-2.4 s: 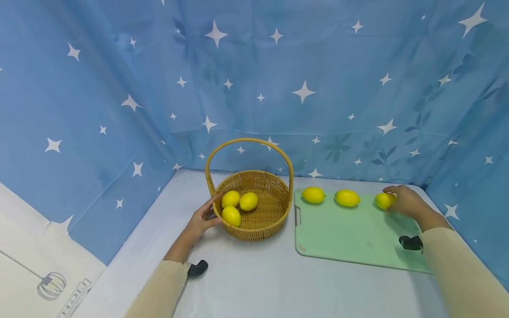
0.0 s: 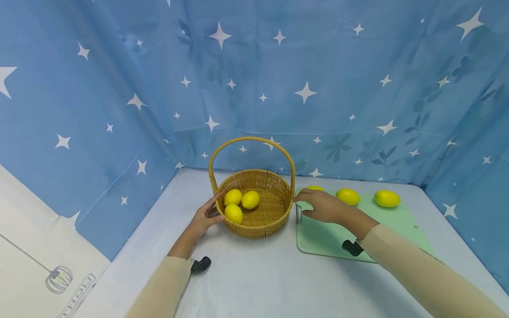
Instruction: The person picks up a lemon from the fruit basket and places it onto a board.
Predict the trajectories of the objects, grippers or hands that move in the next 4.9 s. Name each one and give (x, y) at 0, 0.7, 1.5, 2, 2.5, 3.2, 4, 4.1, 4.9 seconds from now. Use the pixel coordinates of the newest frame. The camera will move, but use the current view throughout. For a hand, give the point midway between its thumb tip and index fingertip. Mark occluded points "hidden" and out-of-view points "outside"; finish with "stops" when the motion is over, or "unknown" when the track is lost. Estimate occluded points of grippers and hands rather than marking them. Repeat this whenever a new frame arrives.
right hand: (301, 209) (273, 207) (252, 212) (245, 216) (238, 219) (242, 218) (240, 216) (240, 216) (244, 215)

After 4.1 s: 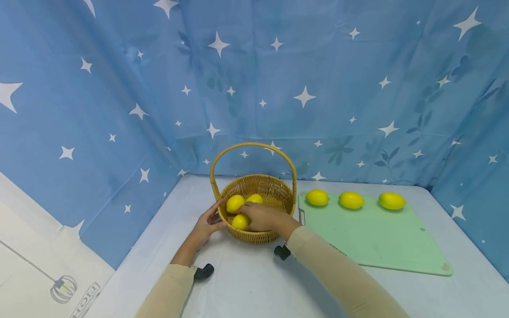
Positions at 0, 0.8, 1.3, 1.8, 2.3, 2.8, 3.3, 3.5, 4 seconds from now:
yellow lemon: (241, 222) (245, 221) (249, 217) (257, 215) (269, 217) (280, 218) (292, 222) (296, 224) (307, 226)
right hand: (242, 221) (246, 220) (250, 220) (257, 218) (268, 220) (279, 221) (292, 225) (295, 226) (306, 228)

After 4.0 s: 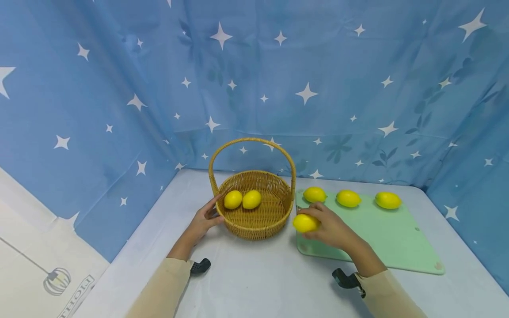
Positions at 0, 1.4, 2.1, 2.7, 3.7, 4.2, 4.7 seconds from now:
yellow lemon: (305, 223) (319, 226) (320, 228) stops
right hand: (304, 225) (319, 228) (320, 231) (320, 232) (313, 222) (299, 215) (279, 210)

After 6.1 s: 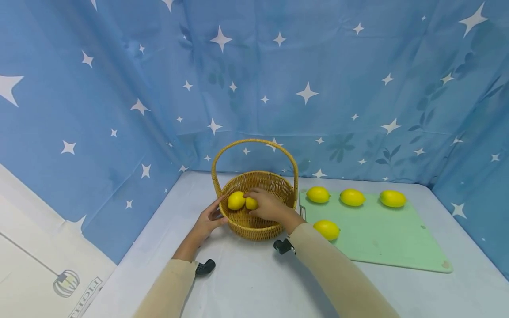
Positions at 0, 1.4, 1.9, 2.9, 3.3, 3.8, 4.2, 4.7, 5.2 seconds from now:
yellow lemon: (252, 202) (256, 210) (257, 211) (263, 209) (270, 209) (281, 210) (291, 209) (304, 212) (319, 212)
right hand: (250, 206) (258, 211) (259, 212) (268, 209) (274, 210) (285, 211) (293, 209) (308, 213) (322, 215)

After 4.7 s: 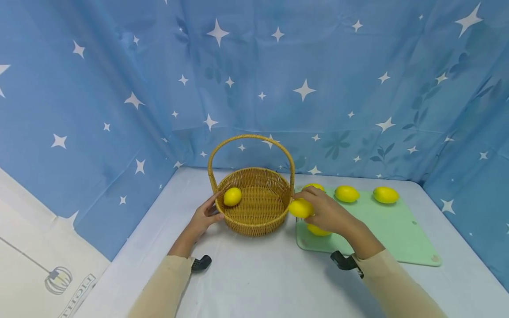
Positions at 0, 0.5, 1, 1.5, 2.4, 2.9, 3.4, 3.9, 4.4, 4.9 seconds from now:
yellow lemon: (301, 208) (315, 209) (328, 211) (339, 212) (352, 223) (354, 225) stops
right hand: (304, 210) (318, 212) (331, 214) (343, 215) (356, 225) (359, 228) stops

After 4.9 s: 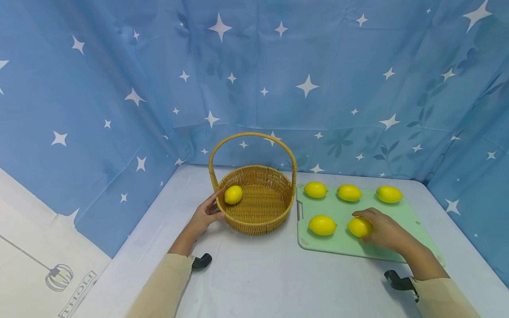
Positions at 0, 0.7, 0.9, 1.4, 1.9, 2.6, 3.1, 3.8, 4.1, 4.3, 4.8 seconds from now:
right hand: (360, 230) (357, 224) (353, 220) (326, 210) (299, 201) (268, 199) (255, 198) (239, 201) (234, 197) stops

